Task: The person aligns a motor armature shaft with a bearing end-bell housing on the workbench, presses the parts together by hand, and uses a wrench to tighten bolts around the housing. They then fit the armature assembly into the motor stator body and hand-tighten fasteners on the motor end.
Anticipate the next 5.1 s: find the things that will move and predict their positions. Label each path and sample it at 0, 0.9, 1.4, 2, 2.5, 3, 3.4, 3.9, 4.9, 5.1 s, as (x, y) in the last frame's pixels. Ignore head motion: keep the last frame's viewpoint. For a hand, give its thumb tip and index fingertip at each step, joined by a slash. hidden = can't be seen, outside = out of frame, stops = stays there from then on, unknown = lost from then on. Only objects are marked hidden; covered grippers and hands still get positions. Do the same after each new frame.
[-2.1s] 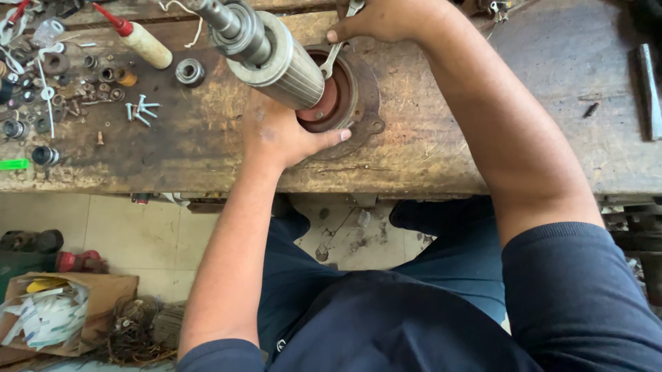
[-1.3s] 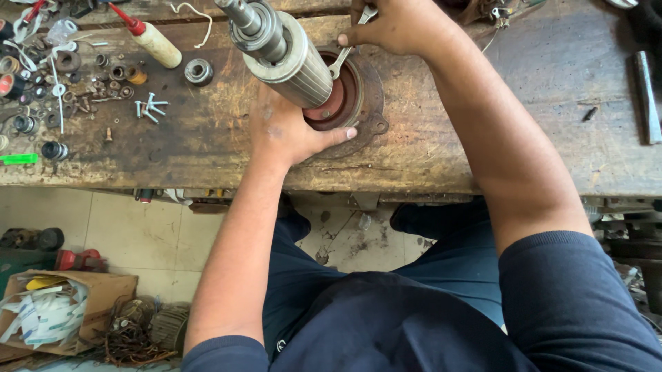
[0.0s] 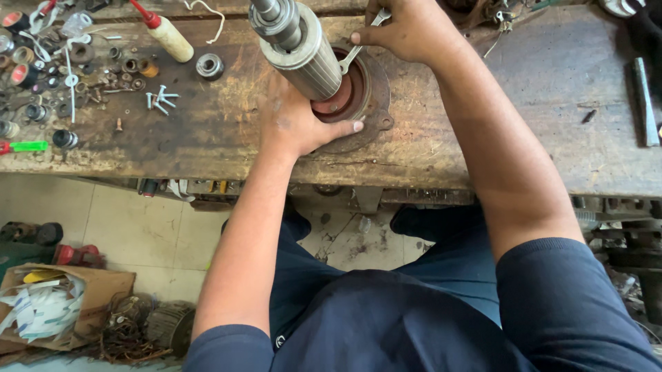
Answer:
small silver wrench: (358, 46) (398, 8) (348, 144) (313, 119) (319, 111) (340, 102) (335, 102) (325, 111) (309, 113) (311, 112)
motor armature with rusty end-bell housing: (321, 79) (338, 66) (347, 60) (352, 56) (357, 60) (359, 61) (359, 62) (359, 62) (366, 68) (369, 67)
left hand: (358, 131)/(321, 61) (356, 125)/(312, 43) (303, 103)/(293, 86) (341, 136)/(287, 31) (344, 133)/(309, 42) (348, 146)/(312, 42) (350, 141)/(311, 45) (344, 127)/(308, 46) (336, 123)/(314, 48) (342, 124)/(314, 49)
right hand: (354, 41)/(373, 26) outside (364, 175)/(359, 152) (332, 146)/(312, 125) (336, 144)/(316, 123) (370, 134)/(341, 110) (362, 138)/(336, 109) (334, 153)/(316, 125) (310, 161)/(296, 138) (320, 159)/(297, 138)

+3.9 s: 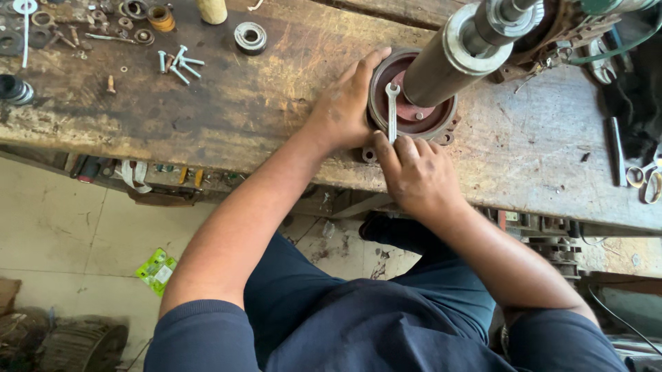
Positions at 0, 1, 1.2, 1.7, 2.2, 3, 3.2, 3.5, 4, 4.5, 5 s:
small silver wrench: (392, 118) (383, 117) (387, 117) (386, 114) (383, 111) (382, 109) (382, 108) (382, 107) (381, 108) (394, 229) (386, 242)
motor armature with rusty end-bell housing: (432, 76) (437, 81) (443, 81) (444, 82) (445, 83) (446, 82) (446, 82) (446, 81) (445, 81) (438, 79) (419, 80)
left hand: (392, 136)/(385, 48) (387, 131)/(388, 51) (393, 133)/(392, 52) (401, 134)/(393, 52) (399, 136)/(392, 53) (399, 116)/(391, 54) (398, 114)/(392, 56) (399, 113)/(392, 56) (395, 108)/(392, 52) (387, 156)/(378, 42) (372, 114)/(370, 86)
right hand: (392, 162)/(380, 130) (373, 167)/(364, 141) (387, 167)/(365, 140) (376, 160)/(360, 138) (367, 155)/(353, 130) (362, 154)/(352, 127) (361, 151)/(350, 125) (360, 151)/(349, 125) (357, 156)/(348, 126) (402, 256)/(400, 239) (403, 260)/(398, 252)

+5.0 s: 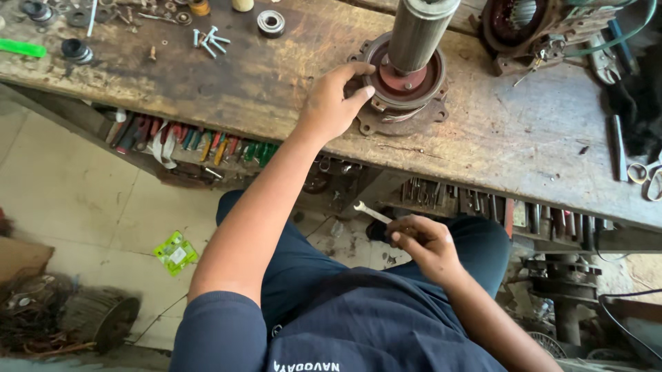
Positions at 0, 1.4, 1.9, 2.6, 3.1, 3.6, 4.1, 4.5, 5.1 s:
small silver wrench: (382, 218) (288, 109) (260, 176) hidden hidden hidden hidden hidden hidden
left hand: (372, 91)/(371, 66) (261, 188)/(259, 175) (259, 217)/(262, 208) (296, 241)/(299, 237) (291, 232)/(294, 229) (316, 221)/(307, 230) (348, 142)/(342, 122) (401, 94)/(365, 42) (504, 148)/(501, 145)
right hand: (397, 236)/(392, 229) (298, 133)/(295, 121) (286, 198)/(282, 189) (332, 147)/(344, 127) (324, 128)/(337, 108) (369, 248)/(363, 230) (503, 230)/(510, 214) (540, 114)/(552, 97) outside

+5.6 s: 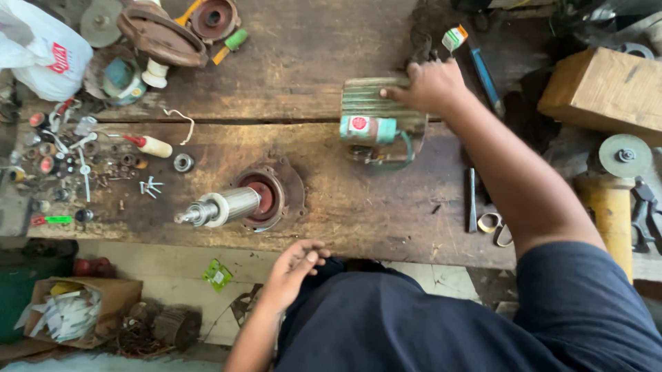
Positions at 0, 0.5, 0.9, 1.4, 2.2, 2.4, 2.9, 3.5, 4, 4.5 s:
green finned motor stator body with capacitor: (383, 119) (390, 150) (381, 165) (364, 193) stops
left hand: (315, 254)/(322, 244) (373, 215)/(371, 205) (364, 196)/(366, 186) (343, 221)/(337, 202) (214, 241)/(209, 236) (200, 232)/(198, 215) (68, 243)/(151, 235) (222, 230)/(217, 187) (255, 201)/(267, 198) (257, 200)/(267, 202)
right hand: (384, 95)/(416, 80) (407, 136)/(417, 112) (404, 160)/(414, 140) (387, 211)/(408, 180) (337, 259)/(342, 210) (263, 258)/(272, 219) (114, 314)/(114, 280) (281, 240)/(306, 221) (272, 243)/(264, 225) (275, 238)/(268, 220)

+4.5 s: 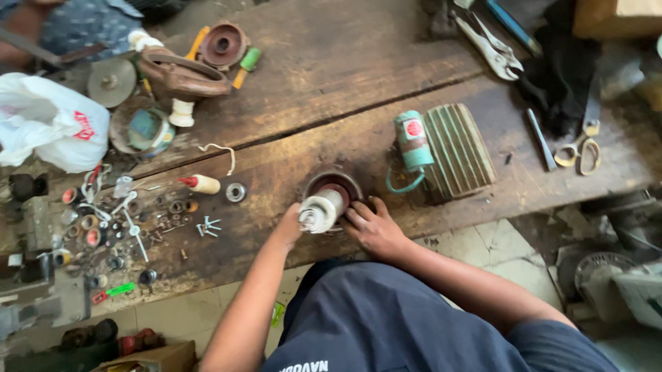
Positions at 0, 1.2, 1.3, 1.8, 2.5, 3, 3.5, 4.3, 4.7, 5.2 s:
motor armature with rusty end-bell housing: (327, 204) (342, 275) (359, 290) outside (491, 310) (474, 274) (472, 258) (468, 240) (463, 227) (459, 237)
left hand: (315, 208)/(325, 207) (354, 296)/(359, 306) (366, 306)/(367, 316) (427, 369)/outside (465, 344)/(461, 357) (449, 305)/(445, 321) (448, 290)/(451, 311) (445, 275)/(447, 293) (439, 254)/(445, 277) (431, 240)/(438, 259)
right hand: (355, 235)/(342, 220) (318, 322)/(335, 315) (330, 334)/(349, 327) outside (478, 358)/(477, 347) (457, 309)/(470, 311) (457, 293)/(467, 293) (452, 272)/(464, 274) (445, 254)/(463, 260) (449, 240)/(462, 236)

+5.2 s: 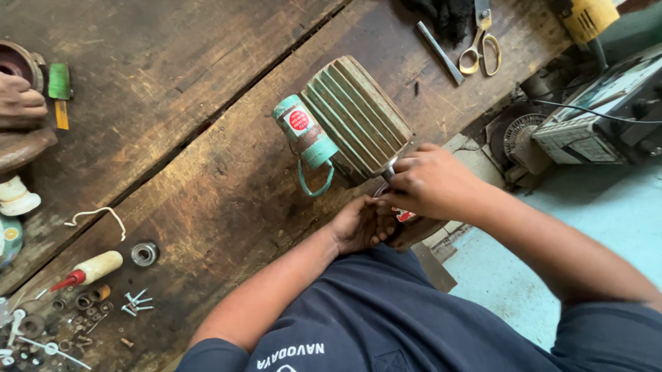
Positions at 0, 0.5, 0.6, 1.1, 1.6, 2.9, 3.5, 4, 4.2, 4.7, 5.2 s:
motor armature with rusty end-bell housing: (398, 198) (411, 200) (411, 200) (398, 187) (396, 183) (387, 179) (388, 170) (388, 162) (386, 165) (387, 165) (324, 143)
green finned motor stator body with capacitor: (349, 122) (349, 122) (349, 122) (349, 122) (349, 122) (342, 121) (341, 119) (338, 112) (339, 115) (327, 123) (263, 185)
left hand: (375, 195)/(389, 212) (375, 197)/(394, 215) (370, 193)/(393, 214) (368, 202)/(368, 211) (367, 197)/(361, 181) (310, 57)/(323, 54) (308, 77)/(318, 65) (304, 54)/(316, 73) (305, 57)/(320, 75) (280, 78)/(299, 92) (206, 207)/(233, 188)
right hand: (390, 204)/(402, 192) (435, 219)/(453, 168) (434, 214)/(453, 170) (417, 198)/(438, 150) (419, 193)/(432, 148) (409, 204)/(435, 165) (407, 190)/(430, 155) (407, 182)/(431, 153) (406, 187)/(430, 156) (408, 181)/(426, 139) (348, 129)/(326, 93)

